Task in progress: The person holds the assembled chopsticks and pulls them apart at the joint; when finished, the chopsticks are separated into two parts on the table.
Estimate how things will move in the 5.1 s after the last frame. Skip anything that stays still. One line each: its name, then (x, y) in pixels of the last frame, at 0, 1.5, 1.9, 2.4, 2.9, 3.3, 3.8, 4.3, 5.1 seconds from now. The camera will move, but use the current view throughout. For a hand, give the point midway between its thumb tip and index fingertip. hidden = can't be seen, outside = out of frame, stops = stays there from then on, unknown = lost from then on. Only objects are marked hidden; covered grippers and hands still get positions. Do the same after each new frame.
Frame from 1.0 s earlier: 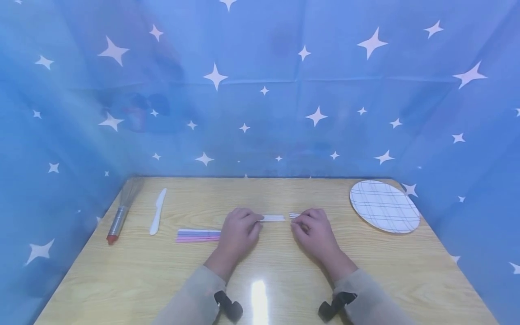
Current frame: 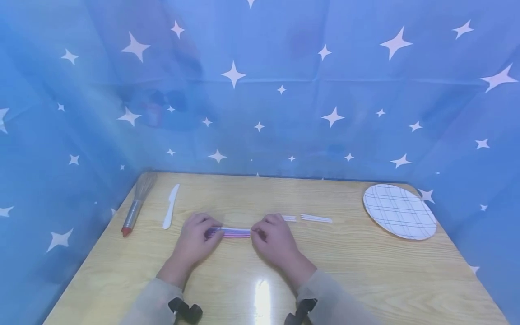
white chopstick handle half: (223, 228) (233, 231) (233, 231) (232, 232) (229, 229) (231, 231) (233, 235) (247, 234) (276, 236)
white chopstick tip half: (243, 230) (253, 232) (253, 234) (252, 233) (251, 230) (252, 231) (256, 235) (270, 236) (299, 238)
left hand: (230, 230) (236, 236) (234, 233) (233, 231) (231, 229) (232, 231) (234, 233) (242, 231) (263, 230)
right hand: (259, 233) (258, 235) (259, 236) (260, 234) (261, 231) (261, 231) (267, 233) (277, 235) (301, 235)

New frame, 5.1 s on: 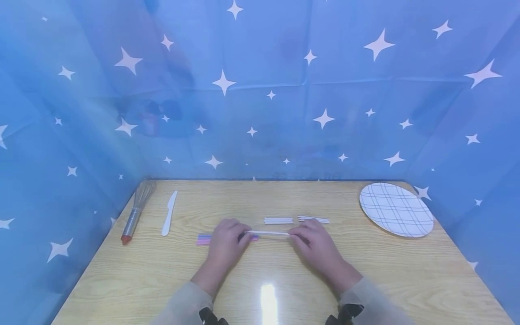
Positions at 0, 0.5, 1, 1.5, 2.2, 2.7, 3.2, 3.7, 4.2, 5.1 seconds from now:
white chopstick handle half: (258, 232) (279, 229) (287, 222) (288, 225) (288, 224) (285, 222) (285, 224) (283, 222) (282, 221) (274, 221)
white chopstick tip half: (281, 234) (302, 231) (311, 226) (311, 227) (310, 225) (313, 222) stops
left hand: (259, 233) (278, 231) (288, 225) (288, 226) (288, 226) (286, 225) (285, 226) (284, 223) stops
right hand: (296, 236) (316, 233) (327, 228) (325, 229) (326, 227) (329, 224) (328, 227) (327, 225) (327, 225) (329, 221)

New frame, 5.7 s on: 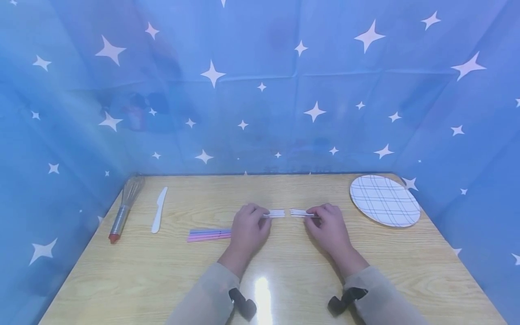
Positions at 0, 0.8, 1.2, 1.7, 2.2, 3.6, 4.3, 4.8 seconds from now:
blue chopstick handle half: (206, 231) (206, 231) (206, 231) (206, 231) (206, 230) (208, 227) (213, 225) (226, 224)
blue chopstick tip half: (227, 230) (227, 230) (227, 230) (227, 230) (227, 228) (232, 228) (238, 225) (251, 223)
left hand: (276, 216) (247, 218) (224, 222) (220, 230) (217, 234) (217, 230) (221, 229) (231, 226)
right hand: (313, 217) (283, 222) (259, 225) (248, 228) (248, 231) (251, 229) (256, 226) (268, 224)

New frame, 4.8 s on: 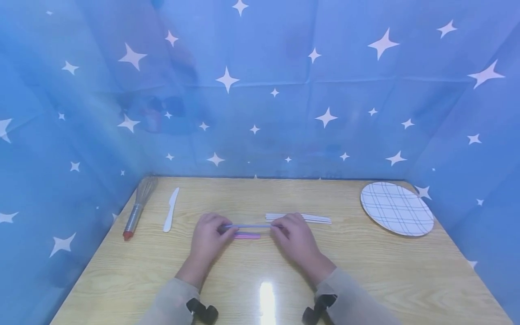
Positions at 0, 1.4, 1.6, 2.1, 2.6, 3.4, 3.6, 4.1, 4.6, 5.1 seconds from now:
blue chopstick handle half: (237, 226) (288, 220) (288, 220) (285, 220) (285, 222) stops
blue chopstick tip half: (262, 226) (312, 221) (312, 221) (317, 220) (316, 221) (319, 224) stops
left hand: (240, 228) (285, 222) (285, 222) (283, 221) (282, 223) (282, 223) (282, 223) (280, 225) (272, 226) (246, 227)
right hand: (278, 228) (324, 225) (324, 225) (331, 223) (330, 225) (327, 225) (325, 224) (316, 225) (297, 229) (279, 231)

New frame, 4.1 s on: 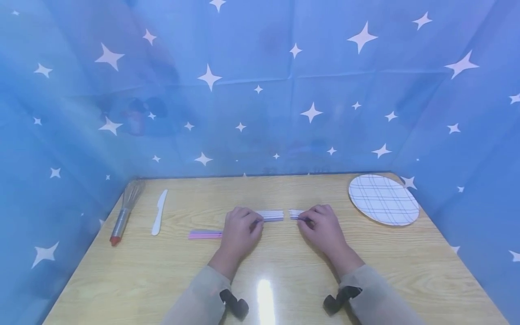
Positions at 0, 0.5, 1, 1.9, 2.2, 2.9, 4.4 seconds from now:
purple chopstick handle half: (205, 231) (205, 231) (205, 231) (205, 231) (207, 232) (207, 232) (222, 229)
purple chopstick tip half: (218, 229) (218, 229) (218, 229) (218, 229) (215, 232) (216, 232) (233, 229)
left hand: (269, 222) (261, 224) (236, 226) (212, 234) (212, 234) (213, 234) (232, 230)
right hand: (305, 220) (287, 225) (268, 228) (243, 232) (242, 233) (245, 232) (266, 227)

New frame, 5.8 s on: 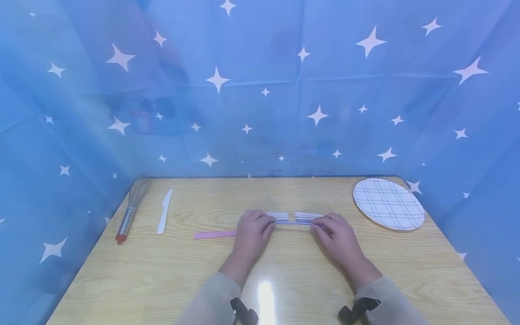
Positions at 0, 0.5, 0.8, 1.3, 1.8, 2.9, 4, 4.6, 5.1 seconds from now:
left hand: (282, 222) (281, 223) (278, 221) (275, 222) (274, 223) (274, 223) (254, 225) (226, 232) (220, 234)
right hand: (319, 226) (319, 227) (321, 225) (324, 224) (321, 225) (316, 219) (282, 229) (255, 233) (248, 233)

